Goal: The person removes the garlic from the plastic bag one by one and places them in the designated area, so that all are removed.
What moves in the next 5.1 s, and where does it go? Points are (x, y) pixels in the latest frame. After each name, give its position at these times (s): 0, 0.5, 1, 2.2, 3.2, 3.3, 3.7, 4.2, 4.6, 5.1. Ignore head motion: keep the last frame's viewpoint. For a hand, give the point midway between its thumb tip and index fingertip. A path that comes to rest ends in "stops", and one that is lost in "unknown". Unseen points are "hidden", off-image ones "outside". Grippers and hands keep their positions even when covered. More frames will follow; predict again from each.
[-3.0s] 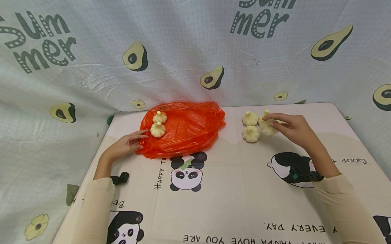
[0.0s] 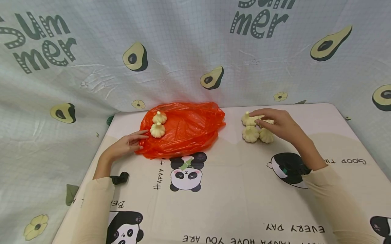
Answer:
white garlic bulb: (159, 118) (159, 118) (159, 118) (159, 118) (160, 118) (163, 118) (174, 123) (190, 125) (203, 123) (217, 122)
right hand: (251, 120) (223, 119) (211, 119) (170, 115) (155, 114) (156, 113) (167, 116) (182, 120) (196, 119) (209, 118)

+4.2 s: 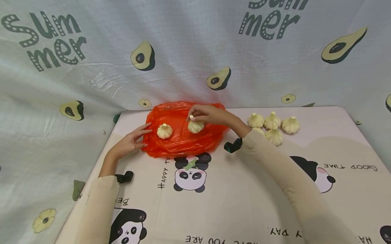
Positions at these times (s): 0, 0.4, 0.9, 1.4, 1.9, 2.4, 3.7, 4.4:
white garlic bulb: (195, 125) (209, 124) (223, 123) (235, 124) (245, 123) (257, 124) (285, 129) (293, 134)
right hand: (188, 120) (202, 120) (215, 119) (227, 119) (237, 119) (250, 119) (281, 124) (293, 129)

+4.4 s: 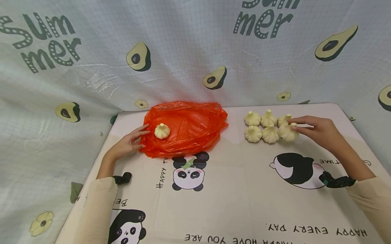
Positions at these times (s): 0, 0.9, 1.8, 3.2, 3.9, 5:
right hand: (288, 127) (287, 129) (287, 130) (239, 123) (209, 125) (171, 122)

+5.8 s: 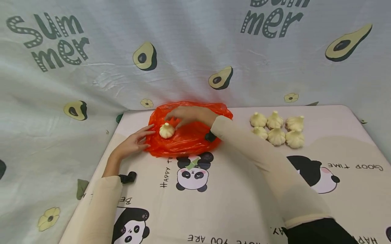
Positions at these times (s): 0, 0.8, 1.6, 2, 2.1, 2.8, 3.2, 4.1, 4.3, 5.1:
white garlic bulb: (167, 131) (167, 133) (168, 132) (168, 132) (168, 131) (195, 129) (220, 126) (249, 127) (256, 127) (272, 137)
right hand: (168, 127) (162, 130) (159, 132) (160, 132) (161, 131) (188, 130) (213, 126) (245, 126) (252, 126) (268, 135)

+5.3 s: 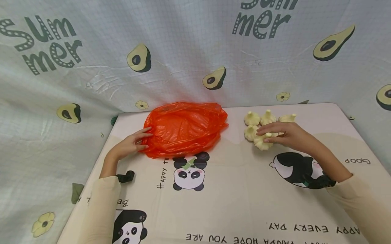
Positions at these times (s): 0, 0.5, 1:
white garlic bulb: (263, 142) (258, 152) hidden
right hand: (259, 139) (252, 149) unknown

